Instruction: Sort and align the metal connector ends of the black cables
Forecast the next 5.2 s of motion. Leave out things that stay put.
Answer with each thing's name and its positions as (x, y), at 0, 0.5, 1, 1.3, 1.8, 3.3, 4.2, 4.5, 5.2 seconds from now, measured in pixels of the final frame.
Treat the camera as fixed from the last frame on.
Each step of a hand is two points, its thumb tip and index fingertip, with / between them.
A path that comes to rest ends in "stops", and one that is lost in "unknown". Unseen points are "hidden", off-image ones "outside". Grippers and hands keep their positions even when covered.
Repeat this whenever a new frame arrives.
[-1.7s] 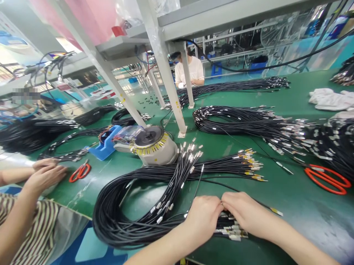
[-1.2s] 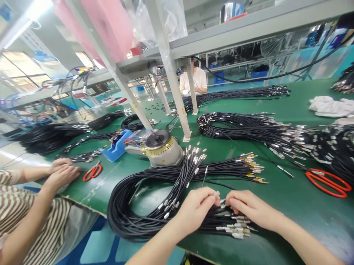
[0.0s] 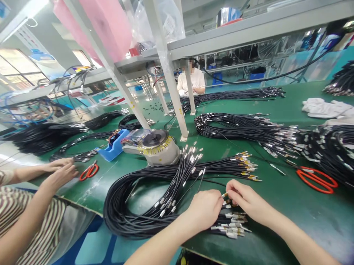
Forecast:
black cable with metal connector: (223, 196) (225, 198) (225, 201) (224, 195) (153, 196) hidden hidden hidden hidden
black cable with metal connector: hidden hidden hidden hidden (221, 206) (227, 203) (135, 189) (189, 173) hidden
black cable with metal connector: hidden hidden hidden hidden hidden hidden (232, 211) (229, 202) (232, 198)
left hand: (222, 198)/(220, 207) (223, 199)/(225, 212) (224, 200)/(224, 213) (223, 195)/(225, 208) (148, 190)/(154, 190) (225, 203)/(224, 215) (125, 184)/(131, 180) (184, 174)/(186, 166) (227, 198)/(228, 210)
right hand: (228, 190)/(231, 198) (226, 192)/(236, 204) (226, 197)/(236, 210) (225, 191)/(234, 206) (231, 201)/(229, 207) (228, 202)/(241, 210) (244, 206)/(242, 211) (238, 198)/(241, 203) (236, 197)/(245, 209)

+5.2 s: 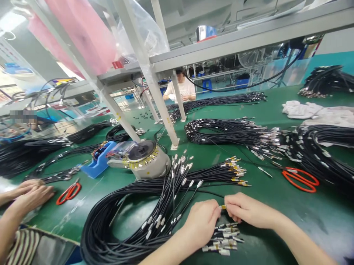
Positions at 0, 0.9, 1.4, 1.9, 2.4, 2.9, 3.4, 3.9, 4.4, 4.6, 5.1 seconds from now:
black cable with metal connector: (222, 208) (223, 210) (193, 191) hidden hidden hidden hidden hidden hidden hidden hidden
black cable with metal connector: hidden hidden hidden (229, 217) (229, 206) (224, 201) (225, 205) (225, 205) (160, 179) (118, 188) (174, 181)
left hand: (218, 208)/(219, 221) (222, 208)/(220, 223) (192, 195)/(195, 200) (153, 178)/(149, 164) (228, 209)/(229, 220) (224, 203)/(224, 214) (224, 206)/(225, 219) (224, 205)/(226, 218) (163, 179)/(168, 175) (122, 185)/(128, 179) (181, 186)/(172, 166)
right hand: (226, 206)/(235, 218) (223, 208)/(232, 221) (236, 210)/(234, 215) (242, 212)/(241, 218) (232, 201)/(237, 211) (227, 199)/(233, 212) (228, 203)/(234, 217) (228, 201)/(235, 216) (225, 225)/(238, 237) (227, 229)/(246, 240) (228, 223)/(244, 235)

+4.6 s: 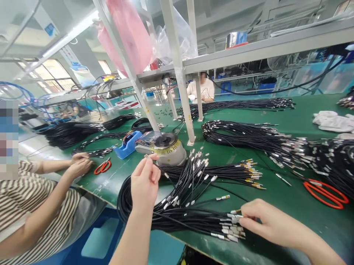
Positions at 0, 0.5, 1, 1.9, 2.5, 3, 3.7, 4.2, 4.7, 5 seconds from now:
black cable with metal connector: (155, 163) (194, 168) hidden hidden hidden hidden hidden hidden hidden hidden
black cable with metal connector: (235, 212) (236, 213) (239, 207) (237, 203) (237, 202) (143, 169) hidden hidden hidden hidden
left hand: (158, 162)/(162, 159) (201, 174)/(193, 156) (235, 205)/(235, 213) (234, 203)/(233, 213) (233, 197)/(236, 206) (136, 164)/(142, 162) (228, 201)/(230, 212) (227, 202)/(228, 213) (228, 202)/(228, 211) (227, 197)/(229, 208)
right hand: (239, 218)/(256, 230) (239, 213)/(255, 227) (244, 205)/(252, 221) (236, 202)/(246, 214) (238, 199)/(248, 213) (238, 207)/(239, 214) (234, 196)/(234, 202) (236, 198)/(240, 208) (234, 200)/(239, 212) (234, 196)/(237, 207)

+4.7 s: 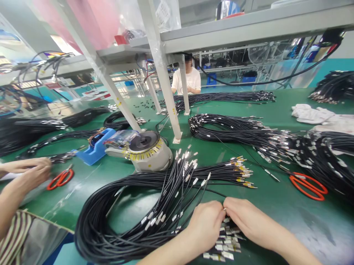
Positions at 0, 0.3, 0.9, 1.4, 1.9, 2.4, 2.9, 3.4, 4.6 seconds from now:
black cable with metal connector: (224, 209) (225, 207) (146, 196) hidden hidden hidden hidden hidden hidden
black cable with metal connector: hidden hidden (227, 214) (227, 210) (224, 209) (226, 206) (227, 208) (220, 201) hidden
left hand: (221, 209)/(221, 221) (221, 207)/(223, 220) (141, 190)/(151, 189) (220, 203)/(214, 180) (221, 208)/(222, 222) (222, 206)/(224, 219) (224, 207)/(225, 220) (219, 203)/(221, 212) (232, 214)/(228, 219)
right hand: (228, 207)/(233, 221) (228, 205)/(232, 216) (237, 209)/(239, 217) (235, 204)/(236, 209) (232, 200)/(236, 210) (231, 201)/(236, 214) (229, 205)/(234, 219) (238, 215)/(239, 222) (239, 210)/(241, 224)

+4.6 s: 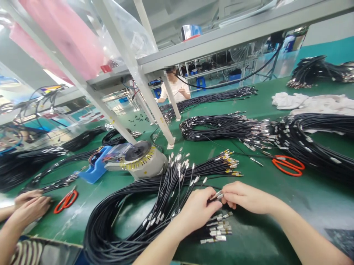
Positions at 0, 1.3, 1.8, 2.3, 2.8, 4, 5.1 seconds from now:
black cable with metal connector: (218, 195) (141, 176) hidden hidden hidden hidden hidden
black cable with metal connector: hidden hidden (217, 204) (220, 194) (222, 196) hidden hidden
black cable with metal connector: hidden hidden hidden hidden hidden (212, 217) (212, 205)
left hand: (218, 200)/(216, 205) (141, 169)/(148, 168) (217, 209)/(217, 214) (217, 195)/(217, 208) (219, 196)/(219, 208) (134, 178)/(134, 161) (210, 205)/(213, 216)
right hand: (223, 194)/(227, 207) (231, 210)/(227, 213) (226, 197)/(224, 203) (224, 191)/(230, 202) (223, 193)/(230, 206) (222, 208)/(223, 215) (212, 201)/(220, 213)

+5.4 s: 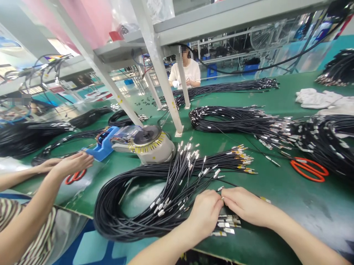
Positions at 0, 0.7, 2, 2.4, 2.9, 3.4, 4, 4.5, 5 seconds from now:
black cable with metal connector: (222, 198) (163, 189) hidden hidden hidden hidden hidden hidden hidden
black cable with metal connector: hidden hidden (221, 198) (220, 198) (220, 196) (159, 202) hidden hidden hidden
black cable with metal connector: hidden hidden hidden hidden hidden (229, 212) (225, 201) (226, 199) (186, 174)
left hand: (220, 198)/(223, 209) (162, 188)/(167, 187) (217, 198)/(217, 208) (216, 198)/(216, 207) (216, 197)/(219, 207) (159, 198)/(165, 197) (222, 203)/(224, 211) (224, 199)/(224, 210) (187, 175)/(191, 175)
right hand: (223, 197)/(228, 209) (233, 215)/(233, 222) (224, 196)/(233, 207) (223, 196)/(229, 207) (224, 199)/(230, 209) (238, 209)/(240, 214) (231, 198)/(233, 203) (227, 197)/(238, 210) (241, 217)/(239, 219)

